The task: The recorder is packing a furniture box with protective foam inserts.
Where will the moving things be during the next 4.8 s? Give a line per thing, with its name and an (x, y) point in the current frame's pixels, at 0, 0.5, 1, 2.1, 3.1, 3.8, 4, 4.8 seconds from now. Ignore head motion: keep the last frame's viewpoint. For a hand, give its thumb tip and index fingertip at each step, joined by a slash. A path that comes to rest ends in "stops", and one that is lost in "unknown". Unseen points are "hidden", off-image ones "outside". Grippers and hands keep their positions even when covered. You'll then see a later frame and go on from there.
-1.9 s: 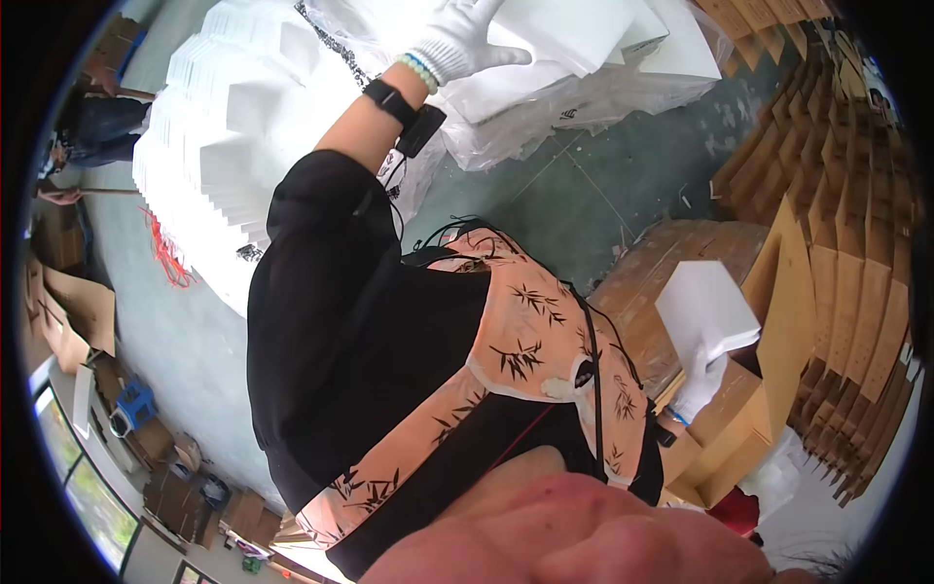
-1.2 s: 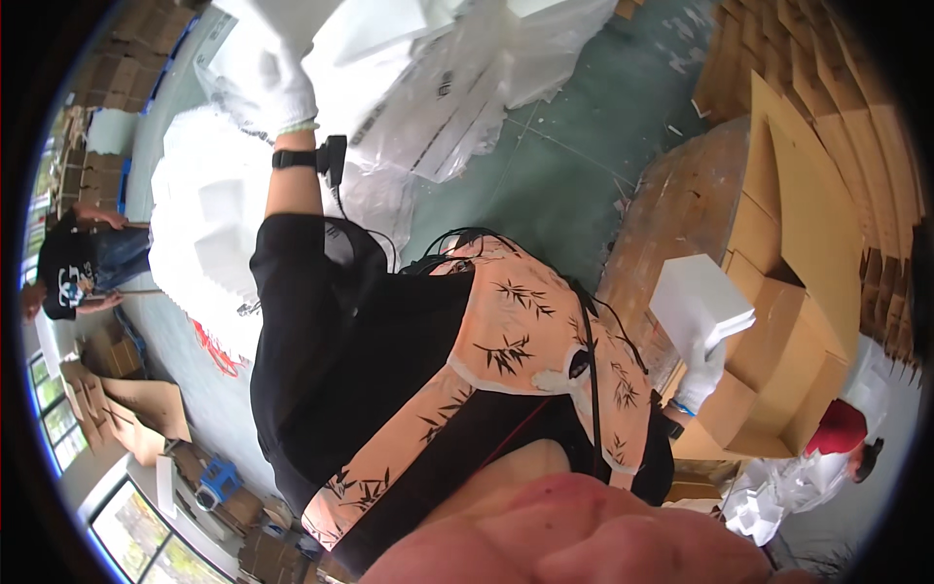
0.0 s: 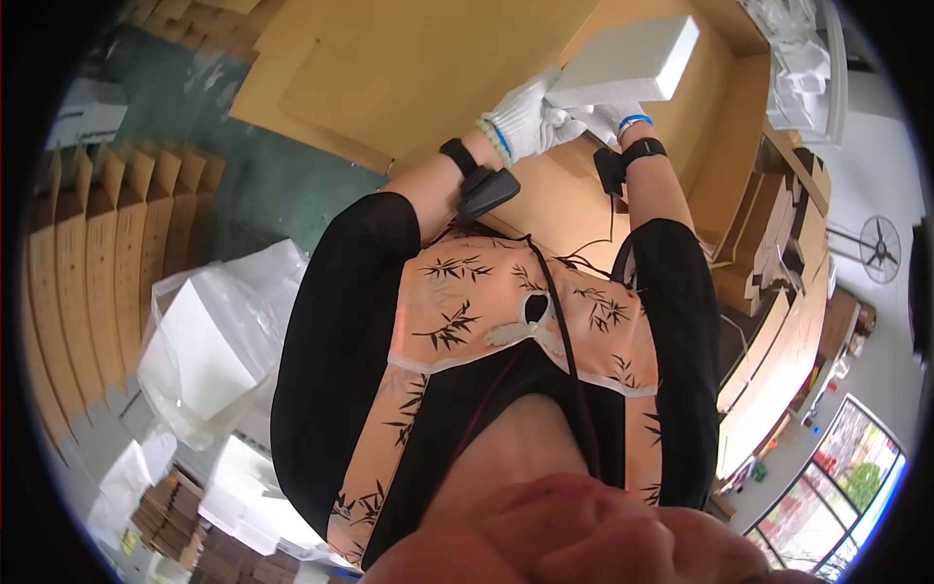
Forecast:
white foam corner piece: hidden hidden (691, 123) (629, 106) (661, 94) stops
white foam corner piece: hidden hidden (711, 223) (709, 223) (668, 115) stops
small square foam sheet: (625, 61) (613, 104) (638, 169) (618, 165) (567, 49) stops
long creased cardboard strip: hidden hidden hidden hidden (738, 421) (774, 438) (794, 442) (574, 119)
left hand: (553, 75)/(572, 83) (550, 97)/(568, 113) (570, 115)/(576, 117) (587, 139)/(600, 141) (502, 122)/(525, 98) (490, 114)/(505, 87) (517, 57)/(531, 34) (384, 19)/(412, 1)
right hand: (570, 88)/(578, 81) (660, 125)/(665, 114) (682, 226)/(690, 221) (654, 238)/(693, 228) (723, 413)/(724, 434) (764, 456)/(764, 457) (780, 474)/(780, 475) (772, 323)/(767, 303)

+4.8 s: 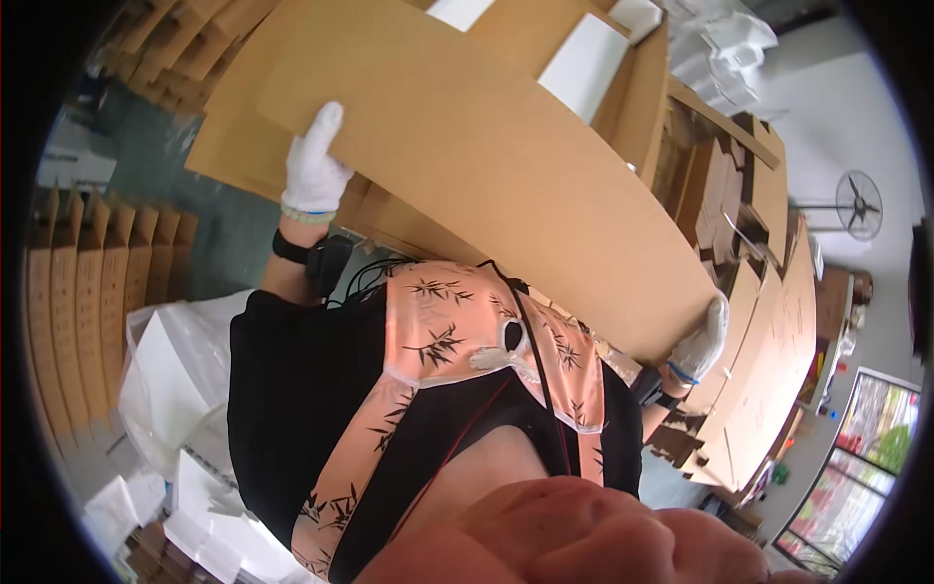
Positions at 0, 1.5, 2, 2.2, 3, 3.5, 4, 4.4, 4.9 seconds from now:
long creased cardboard strip: (496, 175) (513, 126) (529, 135) (551, 151) (507, 142) (513, 182) (514, 181) (509, 182) (513, 153)
left hand: (328, 107)/(350, 87) (372, 94)/(372, 92) (398, 63)/(386, 52) (426, 68)/(425, 55) (389, 70)/(384, 79) (372, 176)/(416, 146) (393, 176)/(421, 147) (400, 181)/(418, 145) (414, 277)/(410, 239)
right hand: (720, 306)/(710, 290) (654, 257)/(662, 252) (625, 215)/(634, 216) (629, 218)/(627, 215) (586, 176)/(600, 165) (553, 204)/(566, 225) (568, 213)/(578, 229) (571, 213)/(578, 228) (567, 204)/(563, 202)

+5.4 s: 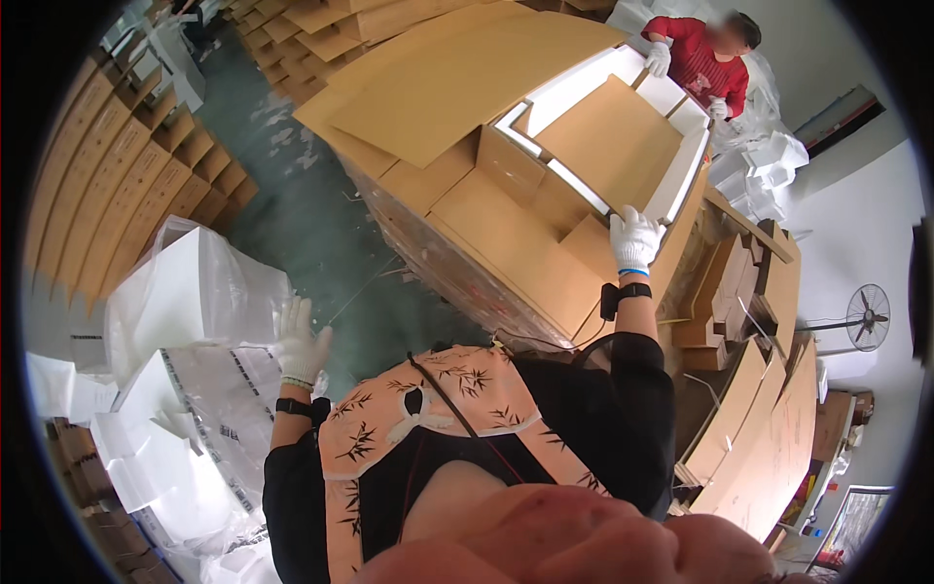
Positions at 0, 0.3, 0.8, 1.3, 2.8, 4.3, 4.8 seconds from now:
large white foam sheet: (163, 292) (163, 292) (163, 292) hidden (181, 261) (239, 81) (551, 28)
left hand: (326, 333)/(308, 302) (236, 338)/(209, 320) (222, 317)/(202, 314) (244, 311)/(220, 301) (239, 300)/(210, 286) (284, 229)/(290, 223) (301, 180)/(306, 172)
right hand: (617, 214)/(625, 212) (481, 235)/(489, 223) (511, 313)/(520, 314) (528, 339)/(534, 334) (443, 262)/(456, 265) (335, 65)/(332, 58) (658, 192)/(662, 176)

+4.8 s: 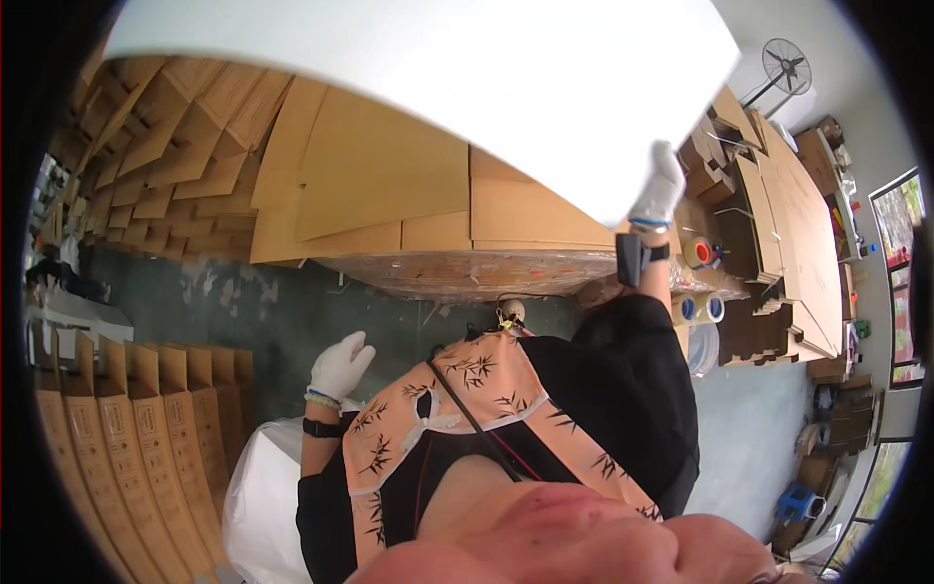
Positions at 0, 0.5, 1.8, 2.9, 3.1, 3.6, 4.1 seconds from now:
large white foam sheet: (511, 73) (757, 97) (447, 69) (438, 109) (437, 103) (462, 81) (440, 98)
left hand: (370, 351)/(362, 339) (381, 281)/(377, 259) (388, 175)/(389, 156) (377, 188)/(369, 174) (385, 203)/(383, 187) (284, 353)/(247, 351) (278, 360)/(246, 326)
right hand: (661, 145)/(643, 126) (744, 240)/(734, 210) (560, 180)/(533, 154) (497, 222)/(453, 224) (434, 236)/(402, 240) (456, 233)/(422, 239) (592, 143)/(587, 109)

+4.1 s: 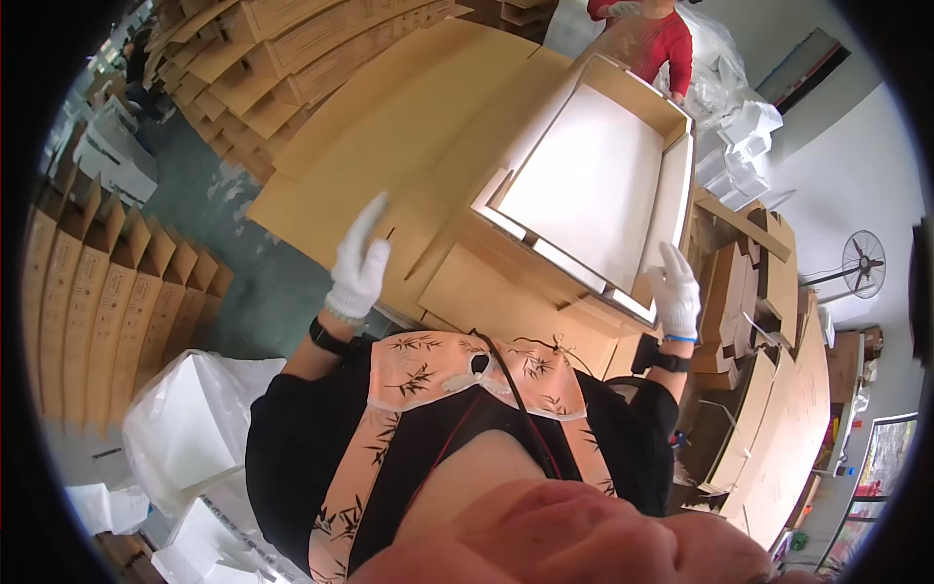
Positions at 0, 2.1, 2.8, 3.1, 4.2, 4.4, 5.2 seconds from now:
printed drawer chest carton blank: hidden (495, 193) (546, 193) (560, 200) (561, 187) (569, 183) (586, 185)
left hand: (384, 240)/(375, 201) (333, 254)/(325, 260) (359, 241)/(369, 246) (362, 235)/(370, 238) (360, 186)/(362, 185) (363, 169)/(364, 169) (344, 157)/(343, 150)
right hand: (657, 268)/(665, 246) (487, 317)/(491, 299) (492, 327)/(502, 297) (508, 329)/(511, 294) (541, 252)/(552, 258) (548, 249)/(556, 255) (571, 249)/(575, 255)

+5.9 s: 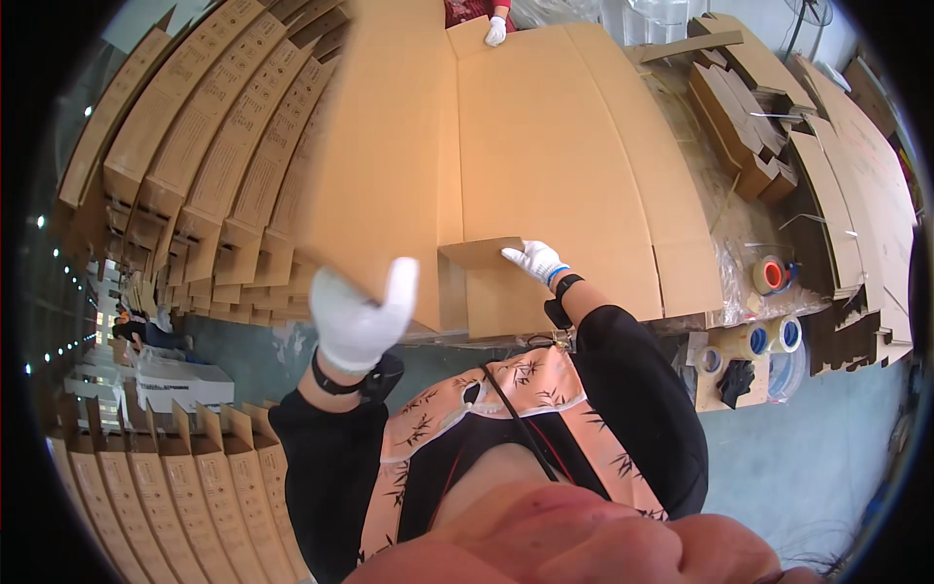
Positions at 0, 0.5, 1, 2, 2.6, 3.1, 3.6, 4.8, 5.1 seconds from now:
printed drawer chest carton blank: (460, 161) (553, 170) (560, 177) (555, 175) (556, 177) (553, 183) (554, 194) stops
tape roll with orange and blue dispenser: (771, 274) (771, 274) (771, 274) (771, 274) (771, 274) (771, 274) (771, 274) (692, 272) hidden
left hand: (404, 272)/(392, 241) (515, 250)/(505, 212) (443, 224)/(452, 243) (435, 232)/(451, 248) (430, 231)/(444, 249) (469, 243)/(471, 200) (465, 254)/(479, 207) (459, 266)/(464, 215) (474, 265)/(488, 215)
right hand: (497, 253)/(510, 242) (552, 252)/(564, 236) (621, 263)/(633, 250) (678, 252)/(689, 238) (654, 245)/(652, 231) (627, 242)/(636, 227) (782, 311)/(778, 326) (693, 275)/(680, 252) (619, 353)/(626, 338)

